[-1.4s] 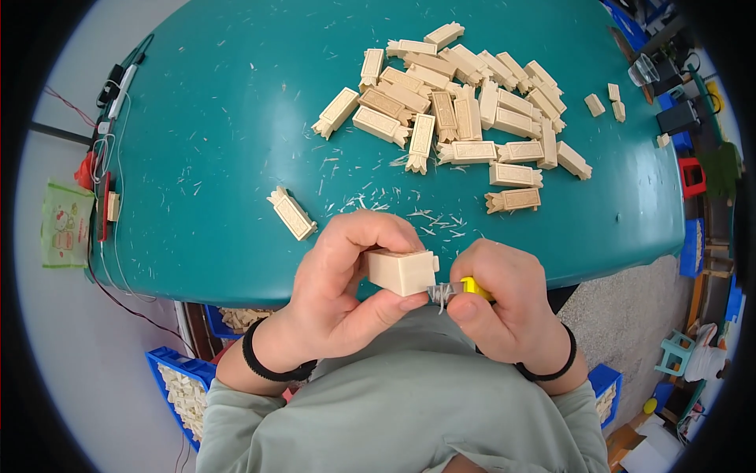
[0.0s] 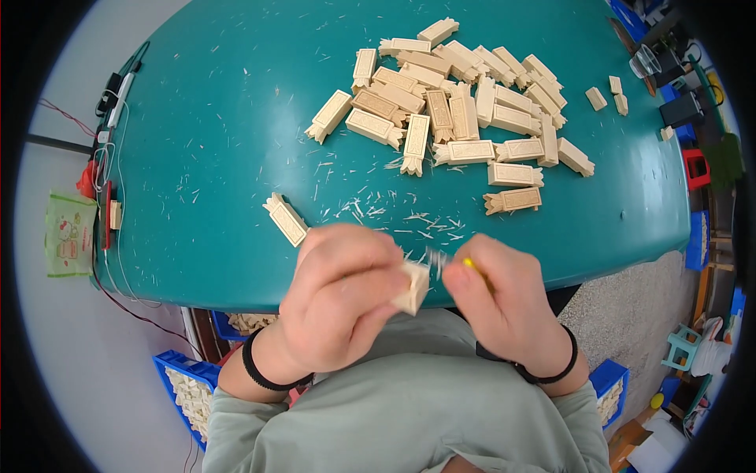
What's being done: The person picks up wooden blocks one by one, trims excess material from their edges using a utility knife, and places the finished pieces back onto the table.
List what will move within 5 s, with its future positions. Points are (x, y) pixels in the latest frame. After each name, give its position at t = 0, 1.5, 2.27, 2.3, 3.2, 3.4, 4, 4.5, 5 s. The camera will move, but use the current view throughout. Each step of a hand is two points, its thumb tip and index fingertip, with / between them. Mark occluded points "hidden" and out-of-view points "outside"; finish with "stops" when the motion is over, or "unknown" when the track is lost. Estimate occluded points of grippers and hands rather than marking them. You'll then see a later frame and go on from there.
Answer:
yellow utility knife: (468, 264) (505, 279) (502, 271) (500, 269) (520, 277) (469, 286) (462, 288) (467, 280) (474, 273)
cream carved block: (409, 287) (408, 289) (400, 253) (413, 260) (416, 230) (429, 232) (436, 222) (425, 219) (416, 234)
left hand: (403, 293)/(405, 275) (419, 301)/(407, 226) (393, 267)/(354, 242) (397, 273)/(364, 241) (397, 275)/(392, 256) (404, 277)/(398, 265) (407, 275)/(402, 268) (406, 272)/(397, 268) (392, 262)/(378, 250)
right hand: (442, 276)/(466, 280) (454, 279)/(450, 240) (447, 283)/(461, 261) (444, 284)/(458, 259) (466, 281)/(486, 239) (436, 309)/(455, 282) (426, 309)/(456, 290) (426, 297)/(462, 279) (439, 293)/(465, 278)

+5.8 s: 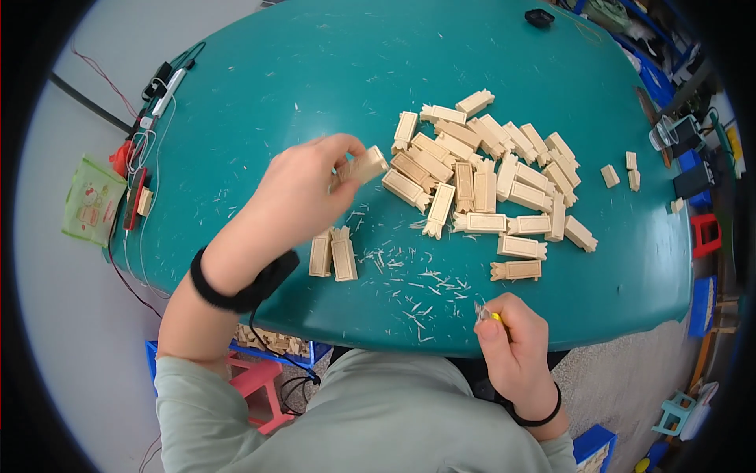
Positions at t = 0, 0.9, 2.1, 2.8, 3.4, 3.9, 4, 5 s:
yellow utility knife: (494, 316) (475, 338) hidden (469, 343) (478, 311) (469, 338) (466, 339) (444, 316)
cream carved block: (363, 168) (417, 313) (409, 323) (405, 331) (408, 322) (404, 315) (404, 311) (371, 301)
left hand: (353, 189)/(357, 160) (427, 330)/(424, 292) (422, 341)/(415, 302) (419, 355)/(418, 314) (416, 355)/(420, 309) (416, 344)/(416, 295) (419, 343)/(418, 295) (379, 324)/(380, 286)
right hand: (472, 327)/(481, 325) (445, 349)/(464, 340) unknown

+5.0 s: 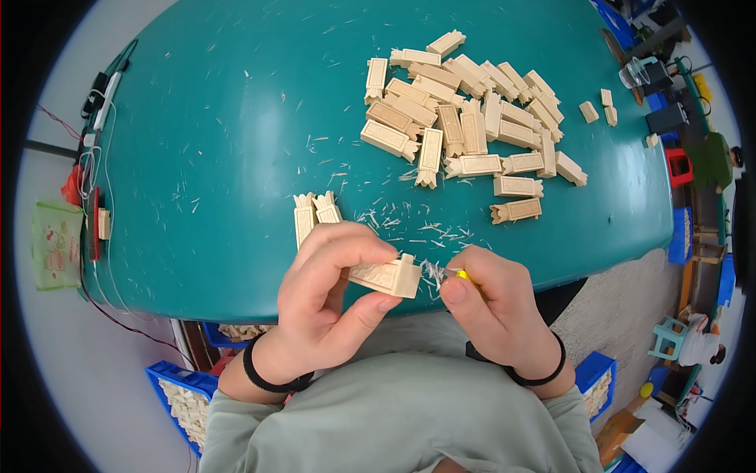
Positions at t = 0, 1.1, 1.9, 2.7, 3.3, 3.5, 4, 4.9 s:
yellow utility knife: (462, 274) (511, 296) (525, 288) (550, 322) (553, 242) (540, 236) (519, 255) (483, 289)
cream carved block: (385, 276) (485, 318) (487, 335) (491, 355) (454, 261) (462, 246) (458, 257) (452, 234)
left hand: (397, 298)/(390, 256) (468, 326)/(463, 299) (456, 328)/(465, 303) (470, 340)/(479, 293) (455, 291)/(448, 232) (459, 282)/(447, 223) (445, 279)/(440, 238) (434, 285)/(430, 277)
right hand: (438, 288)/(460, 293) (497, 306)/(495, 280) (506, 311)/(494, 303) (497, 338)/(508, 320) (503, 251)/(500, 224) (489, 247)/(489, 218) (468, 266)/(467, 240) (456, 309)/(471, 288)

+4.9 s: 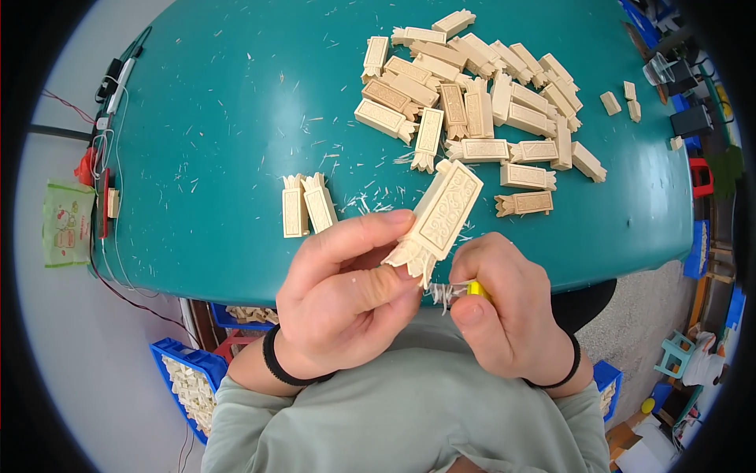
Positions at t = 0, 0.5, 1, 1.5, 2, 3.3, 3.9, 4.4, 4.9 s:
yellow utility knife: (474, 289) (479, 269) (473, 280) (472, 274) (493, 250) (535, 254) (525, 272) (525, 263) (488, 277)
cream carved block: (437, 221) (432, 218) (433, 219) (433, 216) (317, 207) (250, 222) stops
cream carved block: (428, 140) (428, 140) (428, 140) (428, 140) (428, 140) (484, 226) (457, 235) (460, 235) (462, 210)
left hand: (417, 278)/(407, 269) (414, 273)/(407, 265) (412, 274)/(404, 265) (413, 271)/(404, 264) (325, 225)/(321, 186) (470, 245)/(466, 184) (429, 266)/(421, 228) (425, 275)/(424, 246) (429, 273)/(431, 252)
right hand: (439, 308)/(461, 285) (435, 286)/(471, 266) (432, 300)/(468, 280) (433, 295)/(470, 273) (473, 265)/(481, 260) (493, 282)/(501, 244) (451, 272)/(488, 224) (464, 281)/(496, 206) (451, 297)/(475, 271)

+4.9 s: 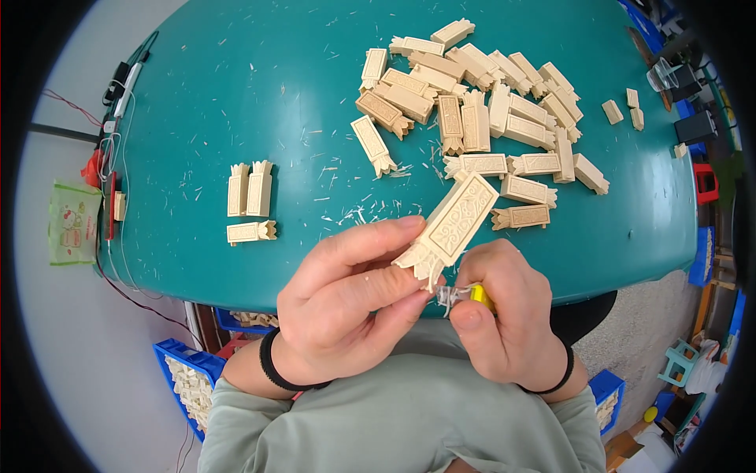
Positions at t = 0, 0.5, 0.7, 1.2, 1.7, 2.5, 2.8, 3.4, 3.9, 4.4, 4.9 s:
yellow utility knife: (477, 293) (480, 287) (483, 279) (528, 255) (520, 270) (471, 291) (467, 293) (472, 299) (472, 294) (487, 243) (474, 289)
cream carved block: (451, 228) (448, 228) (452, 229) (457, 242) (449, 249) (389, 280) (387, 278) (394, 286) (395, 289) (421, 332) (373, 282)
left hand: (420, 287)/(419, 269) (419, 293)/(414, 275) (417, 286)/(415, 270) (423, 297)/(417, 276) (407, 270)/(405, 223) (419, 296)/(382, 253) (418, 294)/(381, 253) (411, 295)/(383, 261) (418, 311)/(397, 261) (433, 356)/(431, 313) (409, 314)/(387, 241)
right hand: (439, 312)/(466, 287) (437, 302)/(472, 280) (443, 295)/(476, 276) (484, 255)/(481, 247) (467, 270)/(486, 239) (434, 308)/(461, 291) (426, 312)/(460, 294) (428, 317)/(469, 299) (429, 313)/(473, 293) (455, 254)/(487, 259) (441, 307)/(466, 290)

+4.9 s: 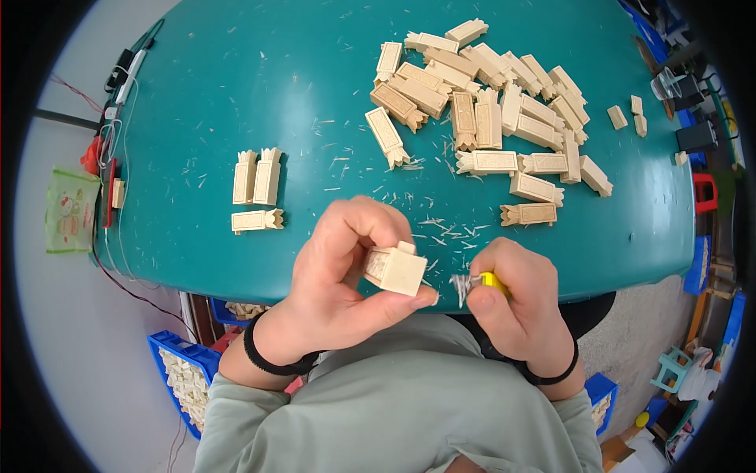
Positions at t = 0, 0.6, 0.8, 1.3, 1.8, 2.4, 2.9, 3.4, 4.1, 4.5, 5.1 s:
yellow utility knife: (488, 280) (480, 288) (483, 279) (485, 270) (484, 260) (514, 255) (527, 245) (532, 263) (505, 279) (488, 285) (494, 276)
cream carved block: (395, 268) (415, 270) (414, 279) (404, 265) (430, 269) (423, 258) (355, 217) (301, 185) stops
cream carved block: (386, 137) (386, 137) (386, 137) (386, 137) (386, 137) (386, 137) (393, 136) (473, 247) (462, 218) (471, 217) (462, 218)
left hand: (425, 303)/(408, 229) (429, 304)/(415, 250) (426, 322)/(420, 268) (416, 295)/(415, 242) (421, 277)/(423, 262) (429, 288)/(422, 239) (352, 168)/(390, 138) (457, 250)/(463, 177) (430, 263)/(427, 236) (440, 269)/(437, 258) (432, 268)/(426, 264)
right hand: (456, 298)/(478, 282) (442, 309)/(478, 286) (449, 290)/(485, 273) (458, 286)/(477, 288) (455, 270)/(480, 276) (460, 257)/(463, 251) (477, 254)/(490, 252) (475, 282)/(487, 252) (472, 299)/(493, 268) (453, 306)/(477, 283) (457, 291)/(482, 271)

